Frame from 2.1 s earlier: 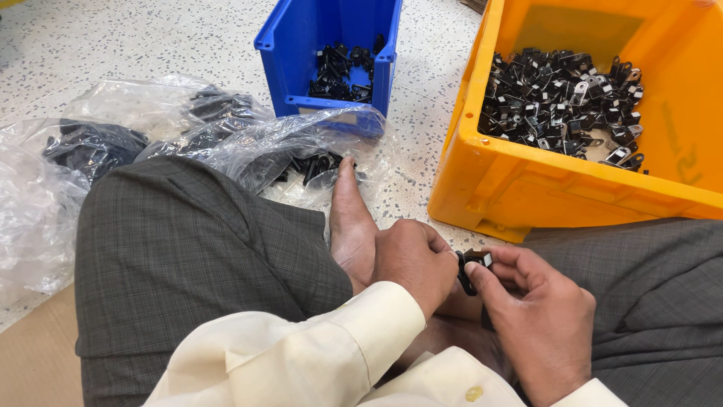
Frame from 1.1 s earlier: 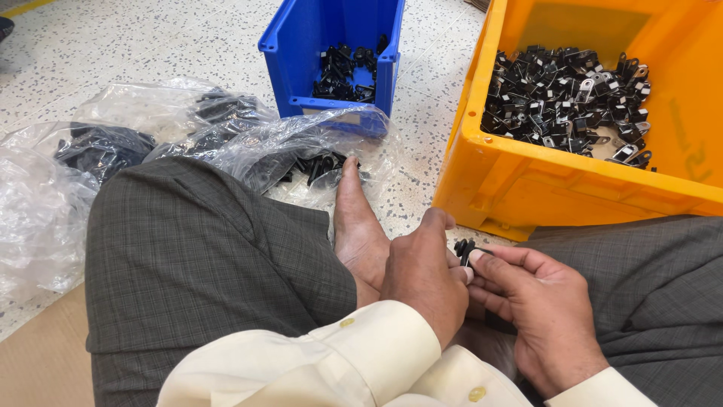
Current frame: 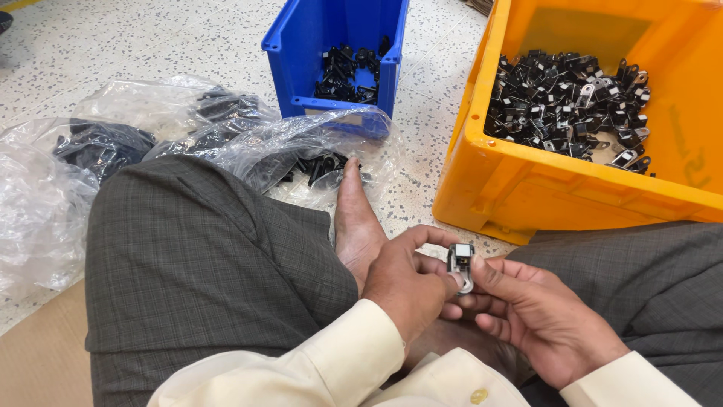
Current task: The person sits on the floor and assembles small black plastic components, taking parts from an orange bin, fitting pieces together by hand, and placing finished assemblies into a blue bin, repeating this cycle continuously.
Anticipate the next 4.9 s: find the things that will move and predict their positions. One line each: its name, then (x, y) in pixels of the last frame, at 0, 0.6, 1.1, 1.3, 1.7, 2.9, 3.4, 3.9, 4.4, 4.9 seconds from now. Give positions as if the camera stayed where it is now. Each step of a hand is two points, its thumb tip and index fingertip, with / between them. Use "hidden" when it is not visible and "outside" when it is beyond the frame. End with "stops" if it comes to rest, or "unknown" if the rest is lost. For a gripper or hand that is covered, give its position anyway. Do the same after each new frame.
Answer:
black oval plastic base: (454, 267) (450, 265) (446, 258) (440, 247) (444, 258) (458, 253) (467, 257) (461, 260) (452, 265) (453, 260)
metal bracket with black clip: (462, 263) (460, 263) (456, 253) (440, 243) (452, 261) (465, 256) (469, 257) (462, 258) (454, 261) (453, 252)
left hand: (460, 281)/(456, 246) (450, 285)/(450, 243) (451, 273)/(448, 240) (451, 263)/(434, 232) (463, 268)/(444, 246) (465, 256)/(455, 246) (454, 256)/(457, 256) (444, 255)/(448, 258) (440, 253)/(447, 261) (441, 266)/(439, 256)
right hand: (485, 265)/(470, 276) (474, 273)/(472, 272) (468, 268)/(457, 270) (468, 277)/(464, 264) (481, 271)/(471, 273) (485, 264)/(477, 268) (470, 269)/(464, 277) (457, 278)/(456, 286) (477, 268)/(471, 253) (479, 248)/(468, 246)

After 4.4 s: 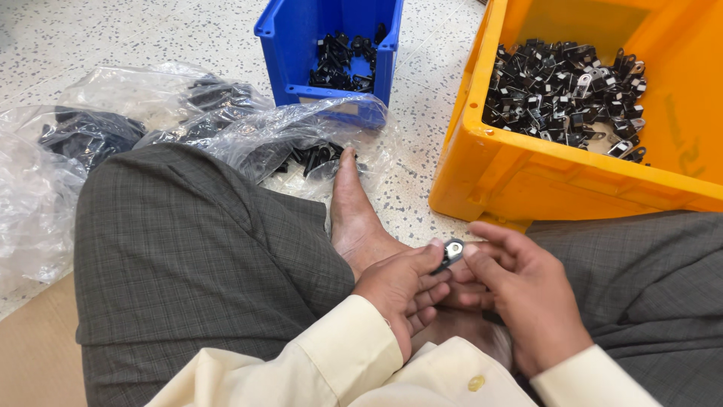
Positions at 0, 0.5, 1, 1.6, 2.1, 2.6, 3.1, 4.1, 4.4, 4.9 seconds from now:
black oval plastic base: (448, 256) (449, 250) (446, 250) (388, 25) hidden hidden hidden hidden hidden hidden
metal bracket with black clip: (451, 252) (450, 242) (445, 241) (392, 21) hidden hidden hidden hidden hidden hidden
black oval plastic base: hidden hidden hidden hidden hidden hidden (415, 207) (472, 218) (481, 230) (479, 247)
metal bracket with black clip: hidden hidden hidden hidden hidden hidden hidden (529, 207) (505, 229) (497, 248)
left hand: (436, 243)/(443, 252) (437, 256)/(436, 247) (423, 250)/(425, 249) (350, 179)/(342, 176) (318, 173)/(302, 145) (351, 171)/(361, 161) (410, 204)/(416, 193) (465, 201)/(469, 201) (471, 218)/(463, 214) (471, 238)/(462, 236)
right hand: (473, 258)/(467, 244) (475, 239)/(464, 237) (468, 240)/(464, 242) (428, 53)/(436, 37) (501, 134)/(496, 122) (376, 246)/(364, 236) (486, 141)/(481, 127) (559, 208)/(545, 203) (520, 235)/(519, 220) (497, 255)/(505, 237)

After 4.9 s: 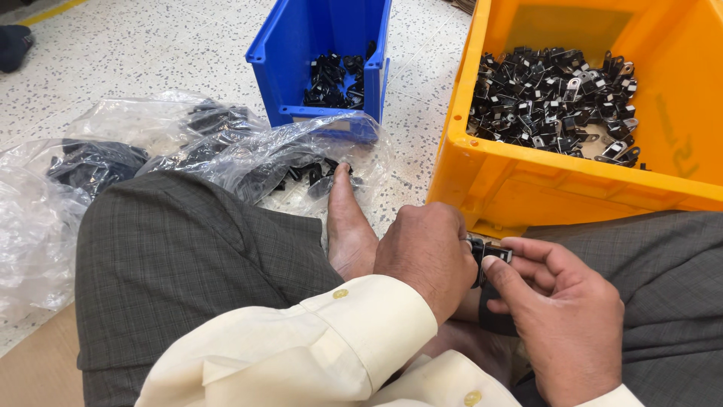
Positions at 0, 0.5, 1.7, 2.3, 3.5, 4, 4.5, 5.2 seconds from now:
black oval plastic base: (476, 256) (475, 261) (471, 252) (463, 260) (451, 264) (443, 248) (434, 246) (441, 250)
metal bracket with black clip: (495, 256) (487, 267) (476, 254) (471, 254) (459, 259) (449, 244) (432, 245) (450, 255)
left hand: (467, 247)/(458, 245) (468, 253)/(462, 240) (465, 276)/(457, 248) (468, 273)/(456, 236) (453, 277)/(450, 245) (448, 265)/(443, 229) (445, 258)/(423, 232) (459, 261)/(453, 246)
right hand: (495, 263)/(503, 244) (485, 277)/(488, 245) (489, 254)/(484, 248) (489, 257)/(471, 267) (473, 266)/(463, 272) (467, 276)/(457, 277) (462, 268)/(456, 261) (466, 277)/(459, 277)

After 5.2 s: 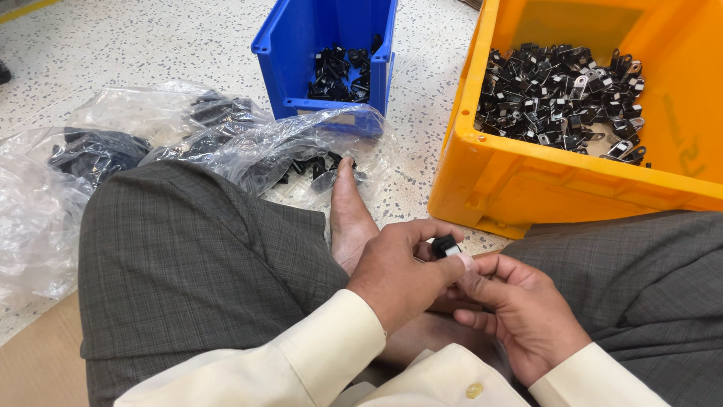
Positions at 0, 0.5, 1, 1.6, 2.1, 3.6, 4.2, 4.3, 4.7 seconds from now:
black oval plastic base: (444, 246) (446, 256) (443, 251) (458, 246) (450, 248) (439, 256) (381, 61) (356, 19) hidden
metal bracket with black clip: (453, 251) (459, 262) (447, 255) (466, 246) (456, 248) (440, 248) (380, 57) (355, 15) hidden
left hand: (462, 258)/(456, 242) (458, 252)/(452, 245) (437, 238)/(435, 236) (458, 250)/(448, 241) (449, 247)/(439, 238) (422, 234)/(428, 251) (339, 183)/(341, 186) (326, 171)/(317, 167) (320, 175)/(316, 171)
right hand: (468, 273)/(461, 273) (480, 263)/(480, 265) (469, 261)/(465, 263) (495, 242)/(482, 247) (468, 256)/(459, 265) (469, 247)/(463, 254) (431, 76)/(426, 75) (452, 38)/(448, 32) (465, 145)/(467, 137)

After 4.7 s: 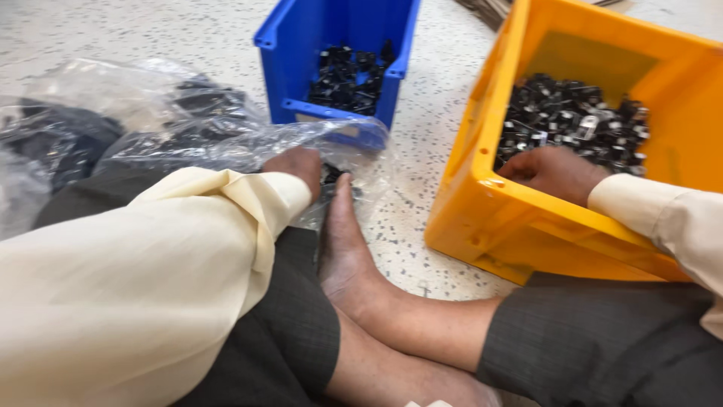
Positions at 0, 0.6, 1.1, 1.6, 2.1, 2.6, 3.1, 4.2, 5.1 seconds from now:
black oval plastic base: hidden hidden (400, 279) (401, 286) (416, 302) (424, 313) (418, 321) (422, 291) (424, 294)
metal bracket with black clip: hidden hidden hidden hidden (499, 281) (438, 300) (428, 314) (429, 292) (426, 287)
left hand: (310, 179)/(307, 173) (389, 246)/(392, 235) (395, 289)/(396, 251) (381, 281)/(391, 276) (407, 287)/(403, 289) (418, 294)/(410, 290) (414, 288)/(409, 285) (410, 301)/(407, 275) (432, 319)/(418, 289)
right hand: (469, 173)/(471, 163) (328, 233)/(314, 222) (405, 219)/(411, 209) (497, 154)/(501, 151) (520, 278)/(516, 267) (430, 302)/(444, 294) (421, 316)/(432, 292) (441, 293)/(437, 286) (443, 295)/(435, 305)

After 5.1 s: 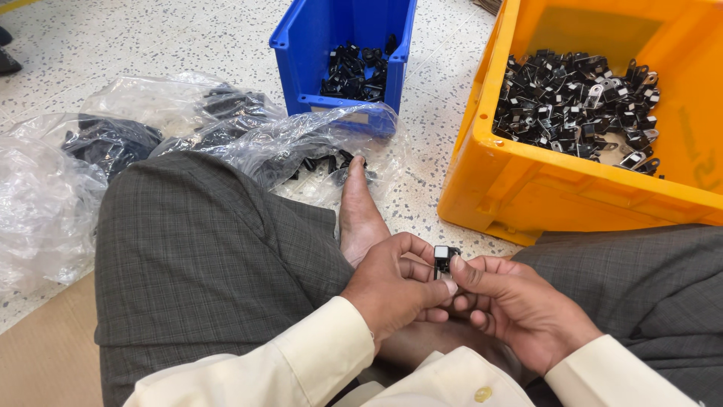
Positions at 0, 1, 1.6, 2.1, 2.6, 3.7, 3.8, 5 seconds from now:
black oval plastic base: (442, 266) (438, 258) (432, 247) (436, 264) (441, 254) (451, 257) (445, 259) (446, 263)
metal bracket with black clip: (443, 259) (441, 253) (432, 242) (439, 269) (448, 259) (455, 259) (449, 259) (446, 255)
left hand: (450, 287)/(436, 261) (440, 276)/(428, 263) (438, 258)/(423, 253) (446, 248)/(437, 246) (449, 246)/(439, 239) (441, 250)/(433, 250) (437, 248)/(429, 247) (432, 246)/(428, 244)
right hand: (460, 265)/(454, 276) (460, 278)/(450, 281) (452, 275)/(452, 271) (462, 273)/(456, 277) (473, 261)/(469, 261) (461, 267)/(455, 274) (453, 278)/(447, 278) (468, 259)/(458, 259)

